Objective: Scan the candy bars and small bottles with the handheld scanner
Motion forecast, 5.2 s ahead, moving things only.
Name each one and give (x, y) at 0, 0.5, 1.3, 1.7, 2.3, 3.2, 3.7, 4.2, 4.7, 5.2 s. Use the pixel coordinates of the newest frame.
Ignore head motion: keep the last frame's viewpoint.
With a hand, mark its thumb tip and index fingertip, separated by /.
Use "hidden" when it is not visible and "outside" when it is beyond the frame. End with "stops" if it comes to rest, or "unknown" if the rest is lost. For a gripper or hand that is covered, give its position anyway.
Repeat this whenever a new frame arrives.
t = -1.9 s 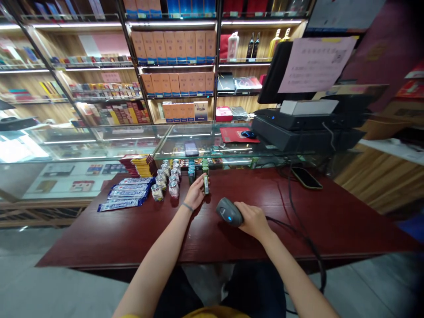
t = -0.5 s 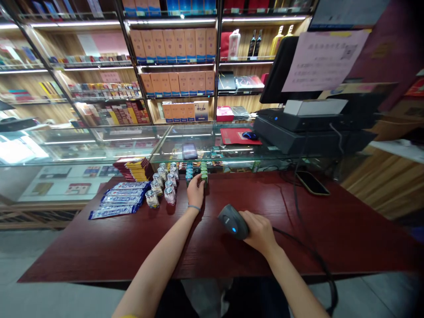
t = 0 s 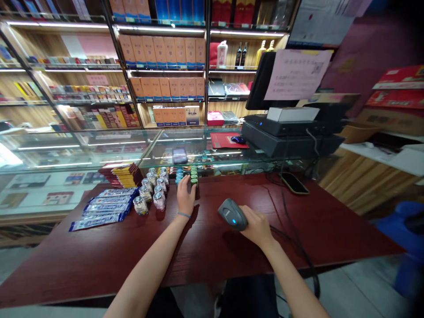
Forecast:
gray handheld barcode scanner: (233, 216) (269, 199) (276, 199) (275, 201) (257, 205) (215, 230) (223, 223) stops
small green candy pack: hidden hidden (249, 168) (247, 169) (210, 194) (187, 199) (192, 194) (193, 190) stops
left hand: (194, 185)/(191, 176) (231, 177)/(228, 166) (249, 171)/(247, 164) (246, 169)/(242, 164) (208, 189)/(206, 181) (188, 195)/(187, 185) (197, 194)/(191, 189) (196, 190)/(192, 185) (197, 190)/(186, 180) (189, 214)/(192, 210)
right hand: (242, 219)/(237, 211) (274, 204)/(273, 196) (282, 204)/(280, 197) (282, 205)/(279, 196) (261, 209)/(260, 200) (223, 232)/(218, 221) (229, 226)/(227, 216) stops

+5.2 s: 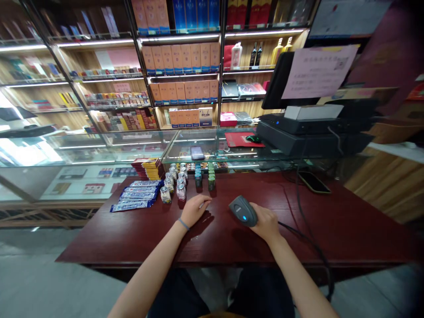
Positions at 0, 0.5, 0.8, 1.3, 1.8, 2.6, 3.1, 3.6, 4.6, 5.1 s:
gray handheld barcode scanner: (244, 212) (244, 212) (244, 213) (246, 213) (238, 217) (281, 202) (288, 202) (290, 202) (279, 202) (249, 200)
small green candy pack: (211, 183) (211, 183) (213, 181) (213, 185) (212, 187) (246, 179) (264, 169) (261, 167) stops
left hand: (209, 203)/(212, 200) (216, 192)/(214, 177) (215, 188)/(214, 175) (214, 186)/(211, 175) (210, 184)/(210, 177) (247, 180)/(242, 174) (266, 172)/(262, 166) (263, 167)/(261, 164) (229, 176)/(223, 170) (213, 183)/(211, 172)
right hand: (250, 215)/(247, 205) (250, 214)/(248, 205) (252, 214)/(248, 206) (252, 213)/(250, 205) (245, 219)/(242, 209) (289, 207)/(288, 197) (295, 207)/(295, 198) (297, 207)/(297, 197) (287, 206)/(284, 197) (256, 204)/(253, 195)

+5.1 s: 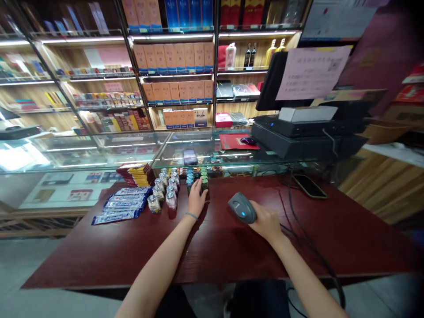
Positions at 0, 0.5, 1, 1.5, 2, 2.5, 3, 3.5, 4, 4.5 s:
gray handheld barcode scanner: (242, 208) (239, 216) (236, 223) (259, 211) (286, 209) (290, 206) (290, 207) (288, 208) (257, 204) (237, 203)
small green candy pack: (205, 185) (206, 191) (207, 192) (218, 189) (253, 179) (258, 174) stops
left hand: (205, 190)/(203, 178) (205, 189)/(203, 182) (204, 188)/(205, 182) (215, 187)/(214, 181) (256, 179)/(251, 175) (259, 174)/(254, 170) (259, 173)/(254, 169) (254, 182)/(248, 173) (210, 185)/(205, 179) (205, 187)/(200, 174)
right hand: (250, 213)/(247, 203) (246, 219)/(244, 208) (244, 226)/(240, 217) (267, 215)/(265, 205) (293, 215)/(293, 206) (298, 213)/(297, 203) (298, 213)/(298, 203) (297, 213)/(295, 203) (265, 209)/(262, 200) (243, 207)/(240, 200)

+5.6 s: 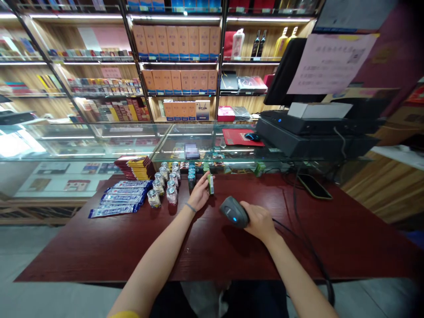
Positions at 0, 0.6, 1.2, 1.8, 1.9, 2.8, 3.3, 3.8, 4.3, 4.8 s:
gray handheld barcode scanner: (235, 213) (239, 209) (288, 206) (298, 207) (298, 207) (287, 205) (252, 199) (242, 196) (244, 198) (236, 206)
small green candy pack: (211, 185) (211, 184) (251, 175) (261, 171) stops
small green candy pack: (206, 171) (206, 171) (206, 171) (206, 171) (206, 171) (206, 171) (206, 171) (206, 171) (208, 175) (213, 180)
left hand: (209, 180)/(209, 172) (209, 180)/(209, 172) (253, 175)/(247, 169) (262, 174)/(259, 169) (262, 174)/(260, 169) (238, 175)/(234, 168) (206, 180)/(201, 172) (213, 178)/(204, 164) (209, 178)/(209, 171) (211, 176)/(210, 168)
right hand: (243, 216)/(240, 204) (248, 214)/(245, 203) (295, 213)/(296, 203) (308, 214)/(307, 204) (307, 214)/(307, 204) (295, 211)/(294, 201) (257, 203)/(258, 195) (248, 201)/(247, 193) (248, 203)/(247, 195) (246, 211)/(242, 198)

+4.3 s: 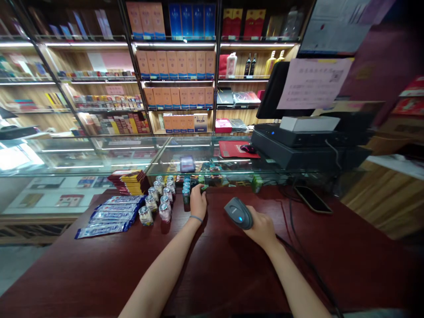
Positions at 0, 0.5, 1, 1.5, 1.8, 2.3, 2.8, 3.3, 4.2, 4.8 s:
gray handheld barcode scanner: (239, 214) (232, 223) (232, 223) (272, 214) (291, 220) (292, 221) (291, 221) (278, 218) (235, 212) (238, 212)
small green candy pack: (203, 188) (208, 194) (207, 194) (228, 192) (252, 191) (259, 188) stops
left hand: (204, 192)/(204, 185) (205, 190)/(205, 182) (205, 190)/(205, 182) (228, 193)/(225, 187) (253, 192)/(250, 186) (259, 190)/(257, 185) (259, 190)/(255, 184) (228, 190)/(224, 184) (207, 192)/(199, 177) (205, 189)/(204, 181)
right hand: (244, 219)/(243, 210) (242, 228)/(237, 214) (242, 228)/(238, 215) (280, 222)/(280, 211) (297, 227)/(298, 217) (301, 228)/(300, 217) (299, 229)/(299, 218) (286, 223)/(284, 215) (240, 217)/(239, 208) (245, 218)/(242, 209)

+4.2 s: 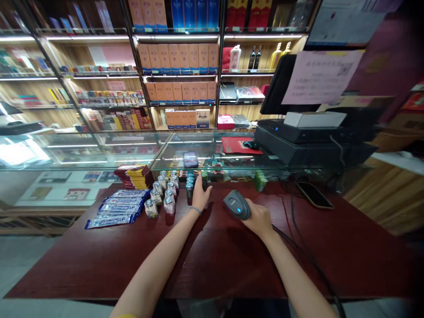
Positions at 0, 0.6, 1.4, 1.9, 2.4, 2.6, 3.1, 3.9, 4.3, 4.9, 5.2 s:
gray handheld barcode scanner: (237, 206) (240, 207) (229, 220) (238, 213) (279, 212) (290, 215) (296, 216) (289, 214) (259, 207) (237, 199) (238, 202)
small green candy pack: (205, 179) (206, 182) (205, 189) (207, 191) (243, 191) (257, 189) (264, 185) stops
left hand: (210, 187)/(203, 173) (208, 184)/(207, 176) (204, 188)/(206, 182) (207, 191)/(204, 182) (244, 194)/(238, 186) (258, 193)/(255, 185) (264, 190)/(263, 182) (253, 190)/(249, 181) (218, 186)/(213, 178) (210, 182)/(203, 172) (208, 178)/(202, 171)
right hand: (243, 211)/(241, 202) (247, 212)/(244, 204) (238, 226)/(234, 216) (243, 219)/(243, 209) (285, 219)/(286, 209) (296, 222)/(297, 211) (305, 223)/(305, 212) (296, 221)/(296, 210) (264, 213)/(263, 205) (243, 206)/(242, 199) (246, 208)/(243, 200)

